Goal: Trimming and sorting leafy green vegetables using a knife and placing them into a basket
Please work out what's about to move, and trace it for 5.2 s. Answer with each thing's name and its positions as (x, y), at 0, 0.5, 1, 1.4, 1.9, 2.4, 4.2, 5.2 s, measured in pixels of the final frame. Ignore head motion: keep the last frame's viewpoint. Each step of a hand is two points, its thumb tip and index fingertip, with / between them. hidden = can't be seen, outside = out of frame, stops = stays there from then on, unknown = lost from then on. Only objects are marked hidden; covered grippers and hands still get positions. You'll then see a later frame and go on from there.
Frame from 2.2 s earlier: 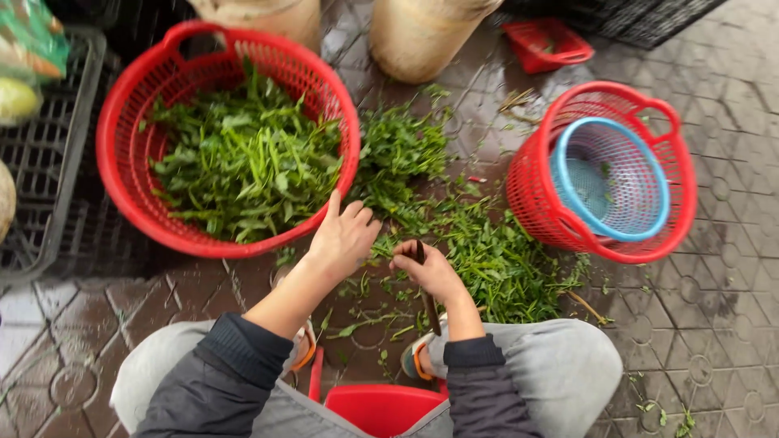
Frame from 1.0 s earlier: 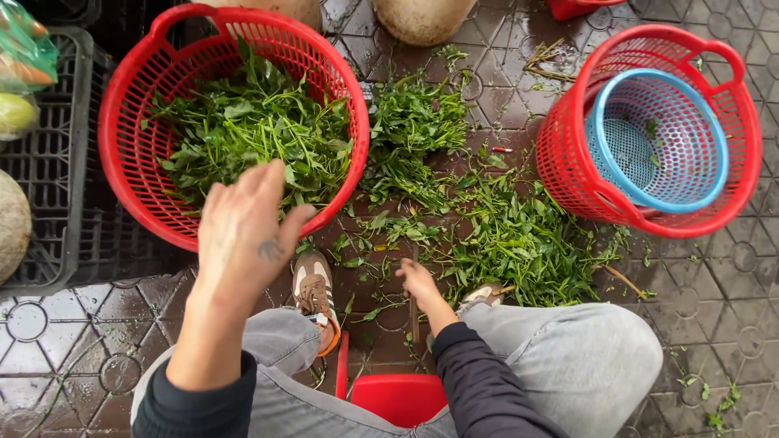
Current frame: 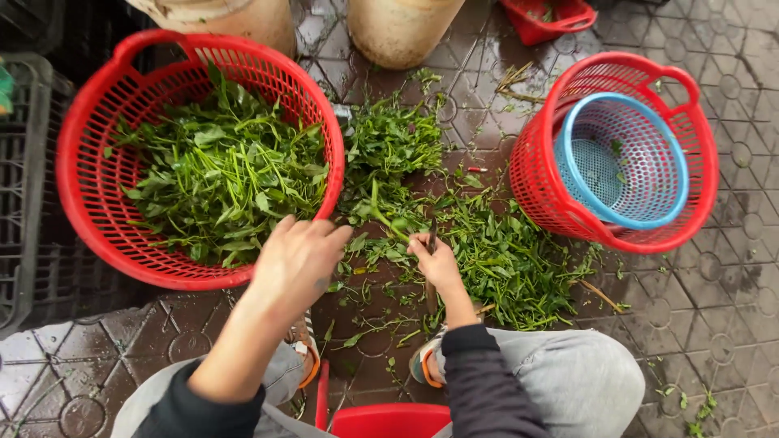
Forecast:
knife: (431, 268) (419, 302) (428, 297) (419, 226) (429, 274) (416, 287) hidden (436, 335)
bunch of leafy green stems: hidden hidden hidden (391, 206) (377, 245) (365, 275) stops
leafy green sprig: (387, 219) (385, 245) (288, 205) hidden hidden hidden hidden hidden
left hand: (344, 258)/(349, 232) (357, 251)/(345, 249) (278, 239)/(256, 214) (319, 299)/(311, 241) (337, 289)/(332, 241) (323, 292)/(319, 244) (368, 285)/(369, 275) (382, 263)/(375, 262)
right hand: (412, 242)/(409, 238) (434, 258)/(406, 248) (457, 264)/(445, 272) (410, 226)/(423, 209) (409, 247)/(406, 252) (394, 275)/(397, 271) unknown

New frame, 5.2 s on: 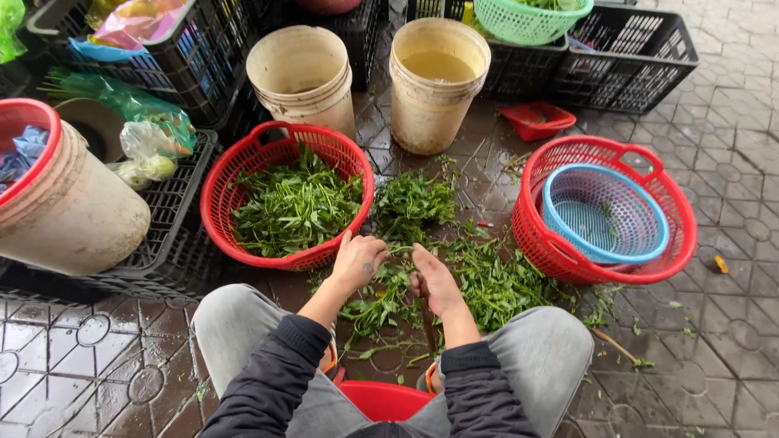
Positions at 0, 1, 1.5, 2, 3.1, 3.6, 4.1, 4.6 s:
knife: (426, 310) hidden hidden hidden (418, 338) (411, 322) (402, 303) (406, 300)
bunch of leafy green stems: (380, 302) (380, 302) (380, 302) (380, 302) (380, 302) (387, 290) (395, 277) (386, 258)
left hand: (389, 253)/(385, 255) (357, 236)/(350, 234) unknown
right hand: (415, 254)/(414, 249) (395, 306)/(386, 292) unknown

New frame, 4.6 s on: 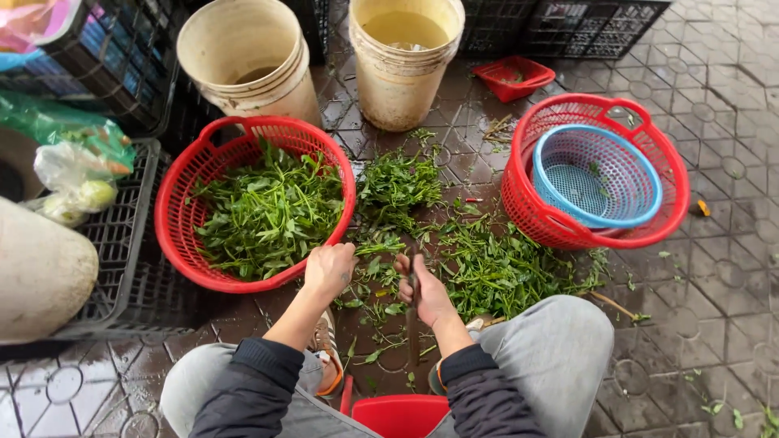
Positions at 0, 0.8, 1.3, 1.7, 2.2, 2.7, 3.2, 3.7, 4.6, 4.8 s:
knife: (413, 302) (432, 312) (437, 315) (423, 295) (433, 308) (420, 307) (419, 307) (415, 325) (414, 248) (414, 234)
bunch of leafy green stems: (377, 249) (393, 275) (387, 283) (383, 273) (380, 266) (384, 269) (377, 264) hidden hidden hidden
left hand: (353, 260)/(346, 261) (377, 284)/(366, 286) (380, 291)/(374, 298) (387, 270)/(386, 290) (379, 263)/(388, 282) (381, 268)/(386, 281) (380, 271)/(380, 274) (315, 272)/(311, 232) (377, 317)/(380, 307) (376, 313)/(376, 289)
right hand: (418, 252)/(395, 257) (437, 247)/(419, 262) (450, 266)/(479, 279) (398, 268)/(401, 271) (438, 252)/(442, 255) (390, 267)/(393, 263) (391, 269)/(392, 254) (416, 293)/(415, 300) (397, 232)/(404, 226) (410, 240)/(404, 221)

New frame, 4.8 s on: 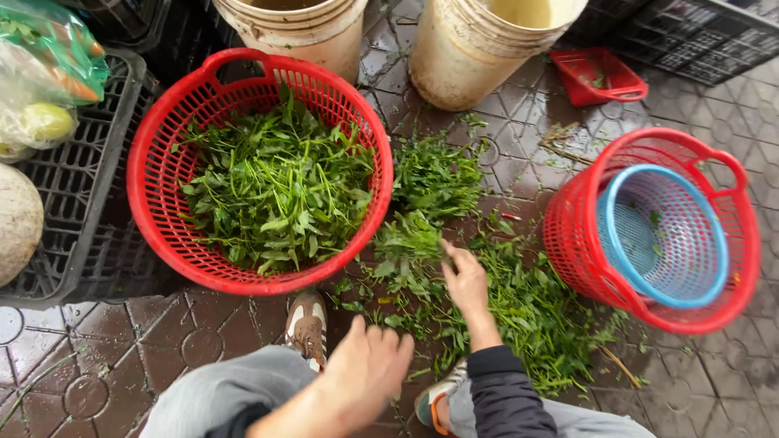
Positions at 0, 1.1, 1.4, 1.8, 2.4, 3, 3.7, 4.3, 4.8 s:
knife: (449, 262) (444, 323) (446, 345) (443, 357) (437, 355) (425, 320) (474, 362) (469, 343) (413, 317)
handful of leafy greens: (410, 247) (401, 302) stops
left hand: (399, 377)/(403, 343) (399, 302)/(400, 286) (449, 321)/(438, 300) (403, 302)/(403, 298) (319, 231)/(267, 181) (365, 310)/(366, 262) (404, 301)/(394, 300) (361, 265)/(348, 245) (346, 312)/(345, 253)
right hand: (442, 266)/(442, 243) (430, 299)/(433, 297) (442, 308)/(446, 309) (443, 320)/(435, 292) (445, 311)/(446, 312) (409, 316)/(412, 307) (494, 315)/(463, 322) (501, 309)/(488, 316) (407, 319)/(412, 311)

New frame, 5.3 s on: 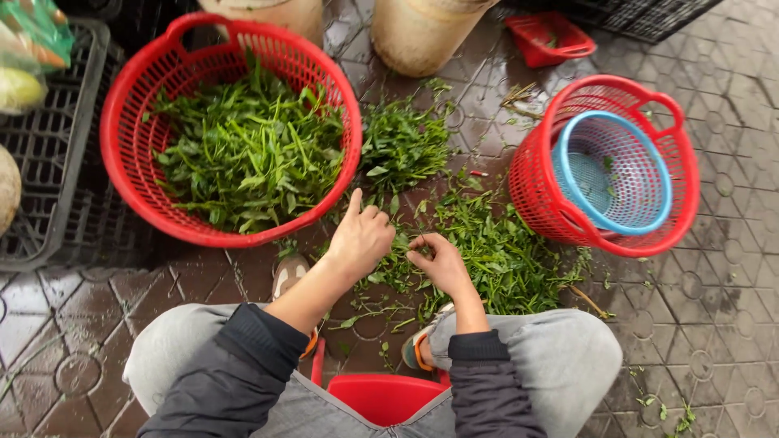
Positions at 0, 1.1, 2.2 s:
knife: (431, 258) (403, 272) (451, 268)
left hand: (385, 250)/(385, 232) (331, 219)/(312, 177) (369, 225)/(366, 222)
right hand: (410, 256)/(411, 247) (397, 268)/(399, 265) (433, 247)/(425, 236)

